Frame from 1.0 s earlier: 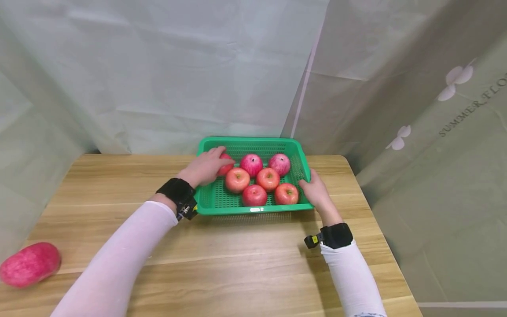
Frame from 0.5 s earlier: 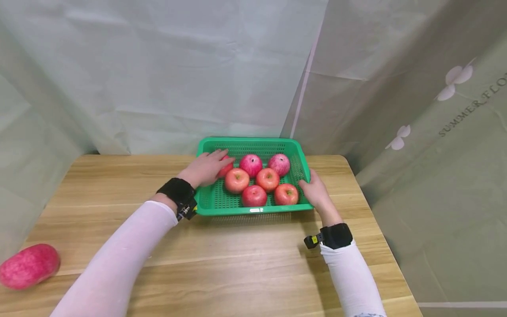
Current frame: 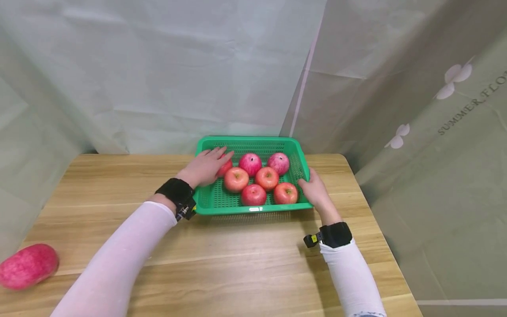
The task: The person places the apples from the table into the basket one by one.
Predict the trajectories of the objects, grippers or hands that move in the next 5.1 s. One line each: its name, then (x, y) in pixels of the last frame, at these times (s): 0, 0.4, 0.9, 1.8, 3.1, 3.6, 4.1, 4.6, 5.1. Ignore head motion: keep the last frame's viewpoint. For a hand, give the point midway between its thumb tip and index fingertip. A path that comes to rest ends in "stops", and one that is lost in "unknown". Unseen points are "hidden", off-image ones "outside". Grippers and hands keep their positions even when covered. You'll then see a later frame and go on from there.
pink-red streaked apple: (29, 267) (29, 267) (29, 267) (29, 267) (29, 267) (30, 265) (29, 262) (34, 259) (39, 259)
left hand: (220, 163) (220, 163) (218, 159) (154, 183) (23, 251) (26, 246) (18, 242) (33, 251) (39, 253)

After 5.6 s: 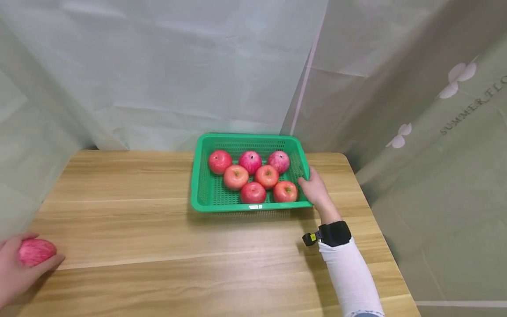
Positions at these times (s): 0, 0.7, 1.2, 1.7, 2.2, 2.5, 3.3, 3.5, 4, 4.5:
pink-red streaked apple: (36, 254) (45, 239) (76, 205) (145, 193) (190, 183) (202, 185) (218, 189) (219, 190) (222, 193) (224, 196)
left hand: (33, 248) (44, 229) (81, 198) (144, 190) (192, 181) (205, 184) (218, 189) (219, 190) (218, 195) (225, 197)

